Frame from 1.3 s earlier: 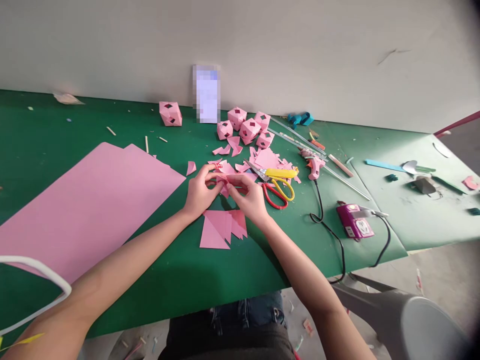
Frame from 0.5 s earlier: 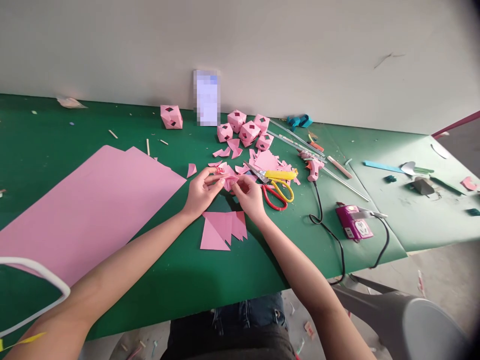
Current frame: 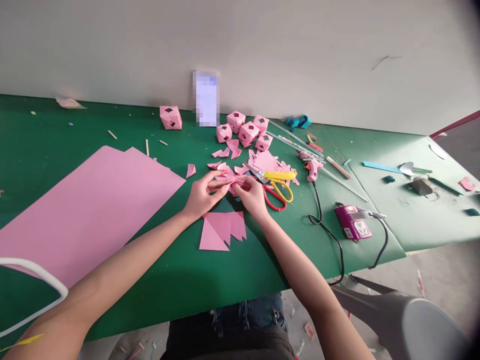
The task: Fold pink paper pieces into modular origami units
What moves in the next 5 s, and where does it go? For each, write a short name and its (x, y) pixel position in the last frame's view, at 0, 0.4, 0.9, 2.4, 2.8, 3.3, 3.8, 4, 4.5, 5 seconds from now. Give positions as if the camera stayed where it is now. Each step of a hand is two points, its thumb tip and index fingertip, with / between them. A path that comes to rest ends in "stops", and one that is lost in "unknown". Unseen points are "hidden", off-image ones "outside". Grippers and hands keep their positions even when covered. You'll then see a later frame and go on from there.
left hand: (231, 187)/(226, 175) (228, 185)/(224, 176) (227, 188)/(229, 179) (221, 177)/(210, 170) (221, 178)/(213, 167) (222, 184)/(219, 165) (224, 182)/(219, 162) (223, 181)/(220, 166) (220, 180)/(218, 171) (227, 184)/(225, 172)

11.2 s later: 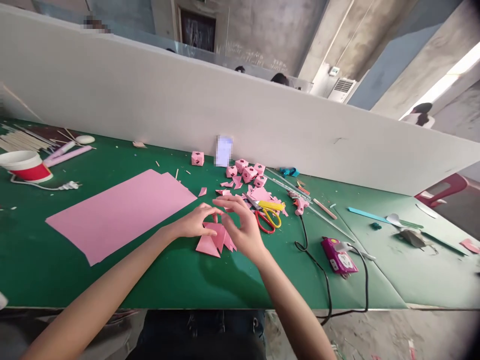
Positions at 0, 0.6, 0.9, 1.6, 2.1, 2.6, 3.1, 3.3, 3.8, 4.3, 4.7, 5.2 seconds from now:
pink folded paper piece: (215, 233) (221, 213) (217, 215) (207, 205) (218, 216) (232, 209) (225, 206) (227, 202) (226, 202) (224, 203) (221, 203) (230, 201)
left hand: (218, 233)/(222, 218) (221, 205)/(217, 194) (219, 206)/(215, 196) (208, 192)/(205, 186) (224, 204)/(220, 194) (232, 214)/(229, 202) (223, 207)/(222, 201) (222, 204)/(218, 197) (223, 206)/(220, 197) (225, 204)/(216, 194) (226, 208)/(219, 196) (228, 210)/(222, 197)
right hand: (236, 226)/(233, 217) (227, 207)/(226, 207) (221, 215)/(223, 210) (225, 206)/(218, 217) (219, 213)/(218, 211) (228, 209)/(226, 204) (225, 210)/(229, 213) (226, 207)/(229, 214) (225, 205)/(231, 218) (234, 202)/(229, 205) (224, 207)/(222, 204) (233, 203)/(234, 207)

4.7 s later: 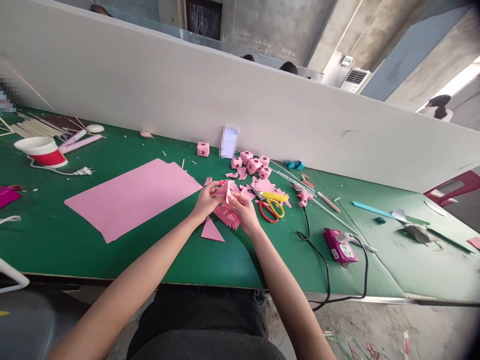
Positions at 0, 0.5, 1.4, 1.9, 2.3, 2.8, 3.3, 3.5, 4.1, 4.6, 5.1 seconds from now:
pink folded paper piece: (226, 192) (235, 190) (237, 195) stops
right hand: (229, 195)/(226, 193) (238, 191)/(238, 196) (231, 194)/(231, 195) (231, 195)/(230, 195) (230, 195)/(229, 195) (229, 195)/(229, 195) (229, 195)/(229, 196) (234, 192)/(235, 201) (238, 192)/(238, 195) (240, 191)/(239, 196) (243, 189)/(241, 190)

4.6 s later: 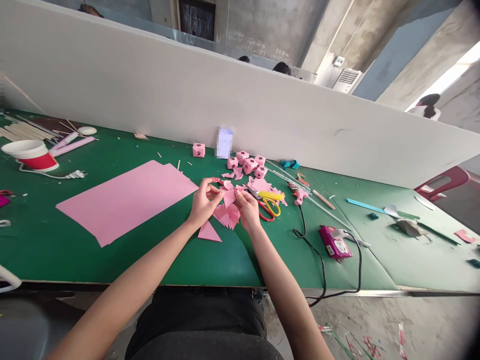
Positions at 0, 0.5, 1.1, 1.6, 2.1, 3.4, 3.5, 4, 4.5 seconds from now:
pink folded paper piece: (229, 195) (230, 197) (232, 200) (229, 197) (227, 196) (223, 193) (223, 193) (222, 193) (221, 184)
left hand: (225, 193)/(217, 183) (225, 194)/(217, 184) (228, 195)/(219, 185) (225, 193)/(215, 184) (222, 191)/(212, 183) (217, 188)/(207, 181) stops
right hand: (236, 191)/(235, 196) (239, 189)/(237, 190) (244, 189)/(240, 193) (236, 188)/(236, 202) (225, 194)/(227, 205) (216, 207)/(219, 201) (216, 207)/(220, 200) (216, 208)/(219, 200) (230, 193)/(233, 188)

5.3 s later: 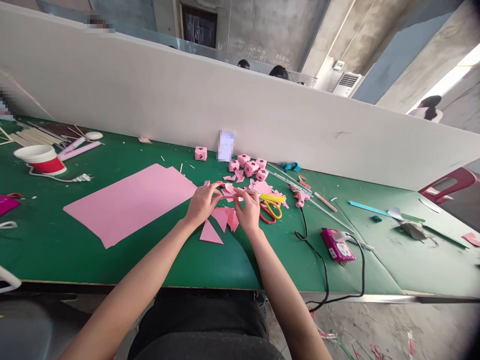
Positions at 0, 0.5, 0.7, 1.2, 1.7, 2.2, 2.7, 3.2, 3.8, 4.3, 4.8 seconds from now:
pink folded paper piece: (228, 194) (228, 196) (228, 197) (227, 194) (226, 195) (228, 195) (230, 195) (228, 197) (223, 196) (219, 192) (211, 188)
left hand: (222, 195)/(223, 186) (224, 199)/(227, 193) (223, 198)/(226, 194) (223, 199)/(227, 190) (216, 194)/(220, 185) (215, 190)/(215, 182) (221, 188)/(215, 186) (222, 188)/(217, 182) (215, 185)/(210, 183) (210, 181)/(204, 183) (205, 182)/(199, 183)
right hand: (235, 197)/(232, 188) (229, 200)/(228, 200) (233, 197)/(233, 198) (227, 200)/(225, 198) (227, 198)/(226, 199) (237, 196)/(234, 197) (238, 192)/(237, 195) (234, 194)/(234, 198) (229, 195)/(229, 195) (222, 209)/(227, 206) (221, 209)/(225, 209)

